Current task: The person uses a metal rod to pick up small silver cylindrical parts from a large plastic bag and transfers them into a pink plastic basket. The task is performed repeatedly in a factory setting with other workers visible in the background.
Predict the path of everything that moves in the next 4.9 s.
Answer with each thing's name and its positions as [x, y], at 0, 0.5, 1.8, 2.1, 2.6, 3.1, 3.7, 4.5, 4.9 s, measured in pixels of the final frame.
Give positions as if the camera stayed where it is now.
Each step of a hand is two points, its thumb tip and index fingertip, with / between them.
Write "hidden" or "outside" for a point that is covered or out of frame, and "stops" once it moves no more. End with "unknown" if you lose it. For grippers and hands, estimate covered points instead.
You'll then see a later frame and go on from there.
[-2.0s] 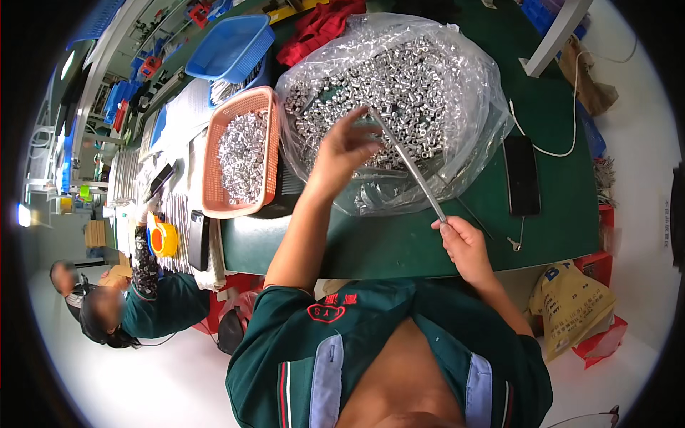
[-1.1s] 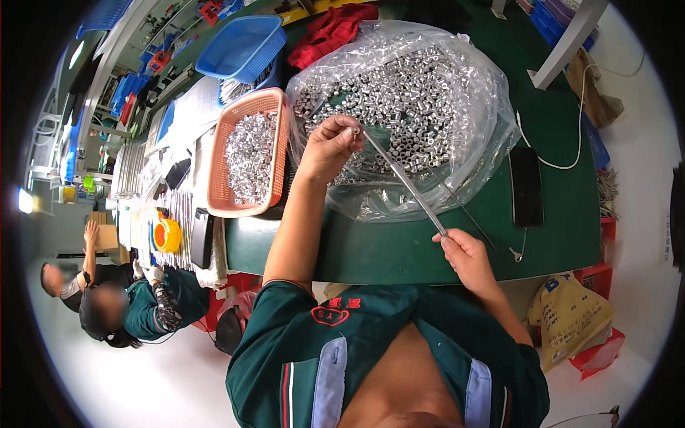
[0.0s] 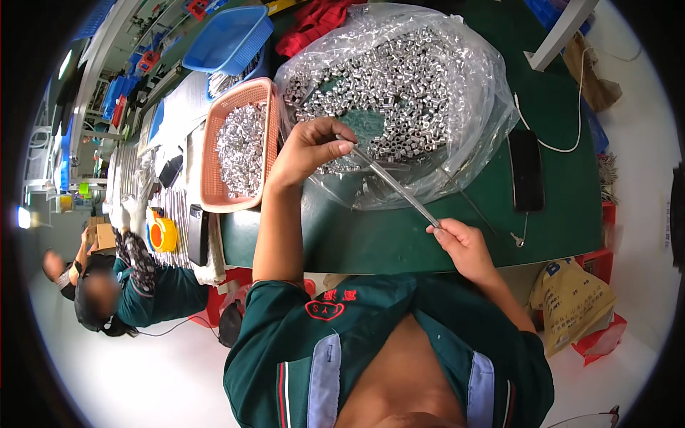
long thin metal rod: [395, 183] [414, 158] [415, 159] [412, 158] [396, 172] [395, 177] [412, 158] [392, 175] [417, 161]
left hand: [350, 148]/[352, 138] [369, 138]/[370, 131] [366, 141]/[366, 130] [346, 119]/[347, 114] [340, 125]/[346, 117] [362, 143]/[357, 136] [372, 129]/[372, 121] [338, 132]/[340, 123] [364, 135]/[365, 124]

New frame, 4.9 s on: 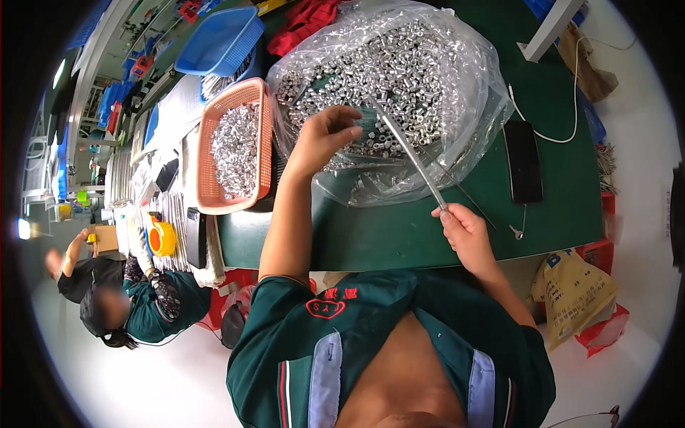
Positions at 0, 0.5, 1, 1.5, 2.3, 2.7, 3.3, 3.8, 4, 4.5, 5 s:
long thin metal rod: [413, 155] [408, 153] [394, 165] [399, 160] [408, 154] [400, 159] [398, 165] [387, 161] [402, 149] [387, 166] [394, 168]
left hand: [358, 131]/[359, 119] [356, 119]/[355, 118] [337, 118]/[337, 114] [368, 140]/[360, 108] [359, 139]/[360, 127] [323, 124]/[326, 115] [307, 117]/[321, 117] [319, 117]/[327, 124] [312, 116]/[323, 124] [323, 114]/[334, 122] [334, 122]/[334, 119]

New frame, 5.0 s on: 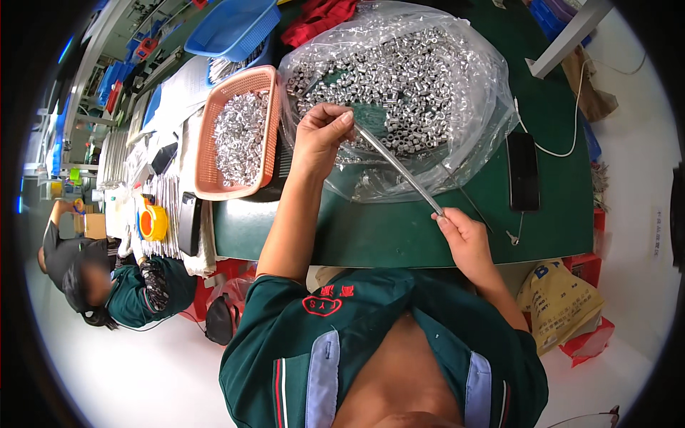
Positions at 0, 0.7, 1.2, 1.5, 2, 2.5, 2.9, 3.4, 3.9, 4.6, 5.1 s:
long thin metal rod: [399, 168] [401, 171] [408, 163] [424, 153] [422, 153] [403, 165] [398, 168] [374, 174] [327, 142] [307, 188] [437, 141]
left hand: [346, 117]/[346, 114] [352, 117]/[350, 116] [361, 120]/[374, 114] [379, 135]/[379, 126] [377, 134]/[378, 124] [340, 117]/[348, 112] [345, 122]/[349, 118] [317, 122]/[320, 126] [278, 129]/[305, 127] [223, 122]/[257, 111] [367, 128]/[366, 123]
right hand: [441, 220]/[439, 218] [440, 222]/[436, 218] [441, 220]/[431, 225] [451, 215]/[442, 220] [449, 217]/[441, 219] [442, 222]/[436, 224] [441, 223]/[436, 224] [424, 228]/[416, 234] [379, 198]/[375, 207] [378, 250]/[373, 252] [456, 212]/[452, 218]

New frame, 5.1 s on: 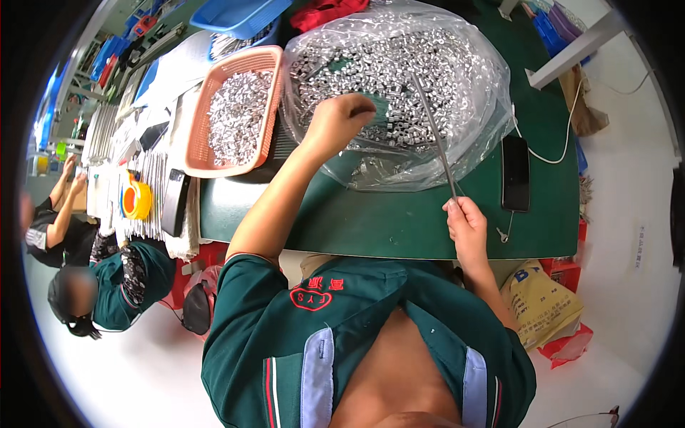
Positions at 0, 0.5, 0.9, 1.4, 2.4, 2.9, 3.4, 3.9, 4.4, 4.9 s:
long thin metal rod: [437, 135] [427, 140] [404, 151] [391, 158] [421, 136] [421, 138] [419, 137] [417, 138] [393, 154] [389, 160]
left hand: [370, 116]/[369, 111] [388, 125]/[389, 115] [348, 101]/[356, 96] [349, 99]/[352, 102] [373, 113]/[371, 100] [381, 117]/[385, 105] [377, 122]/[381, 109] [369, 115]/[372, 107] [336, 103]/[343, 96] [347, 109]/[345, 109]
right hand: [451, 205]/[446, 211] [445, 210]/[442, 214] [441, 209]/[435, 213] [436, 211]/[432, 210] [447, 201]/[437, 207] [446, 203]/[437, 209] [445, 204]/[436, 208] [444, 204]/[436, 208] [437, 210]/[430, 214] [435, 214]/[431, 214]

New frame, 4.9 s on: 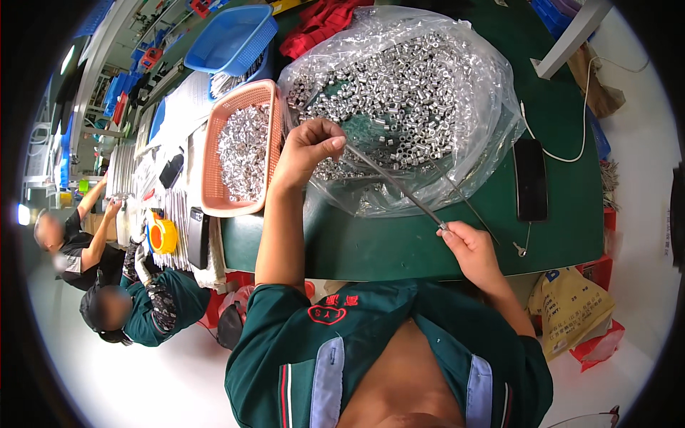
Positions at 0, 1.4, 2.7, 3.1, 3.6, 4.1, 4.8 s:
long thin metal rod: [395, 183] [403, 168] [416, 159] [417, 160] [411, 163] stops
left hand: [342, 139]/[341, 139] [342, 112]/[353, 108] [373, 124]/[380, 114] [377, 122]/[381, 115] [343, 110]/[358, 107] [352, 116]/[366, 109] [355, 117]/[366, 116]

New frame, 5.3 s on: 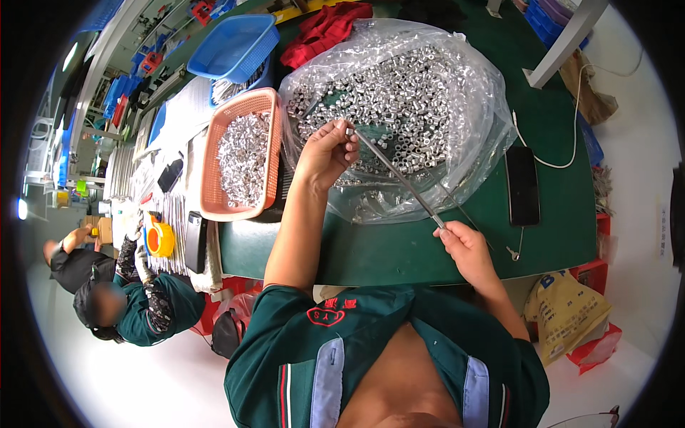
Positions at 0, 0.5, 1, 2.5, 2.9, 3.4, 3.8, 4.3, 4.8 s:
long thin metal rod: [399, 177] [402, 175] [399, 180] [408, 171] [396, 181] [394, 191] [418, 164] [407, 172] [391, 184]
left hand: [340, 123]/[347, 127] [339, 122]/[349, 127] [341, 123]/[350, 130] [366, 139]/[365, 130] [330, 128]/[338, 128] [345, 140]/[344, 142] [373, 152]/[371, 138] [364, 146]/[363, 137] [340, 144]/[344, 136]

